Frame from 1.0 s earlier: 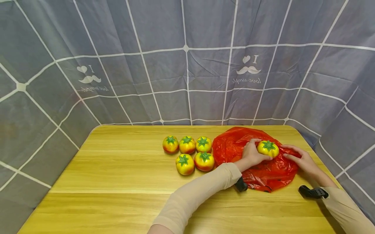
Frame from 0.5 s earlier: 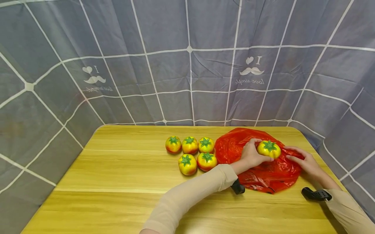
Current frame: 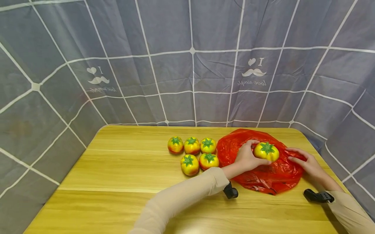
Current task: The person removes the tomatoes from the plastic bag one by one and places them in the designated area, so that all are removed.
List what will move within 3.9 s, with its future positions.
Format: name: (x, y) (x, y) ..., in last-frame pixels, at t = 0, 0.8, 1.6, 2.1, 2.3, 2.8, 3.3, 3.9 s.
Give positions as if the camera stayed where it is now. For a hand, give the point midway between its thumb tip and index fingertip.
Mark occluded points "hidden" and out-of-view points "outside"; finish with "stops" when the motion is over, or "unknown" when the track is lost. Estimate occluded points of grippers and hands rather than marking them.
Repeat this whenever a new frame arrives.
yellow-red tomato: (267, 153) (249, 156) (219, 155) (203, 157) (196, 160) (175, 163) (169, 165) (170, 167)
left hand: (264, 152) (246, 155) (216, 154) (200, 157) (192, 160) (172, 162) (166, 166) (166, 167)

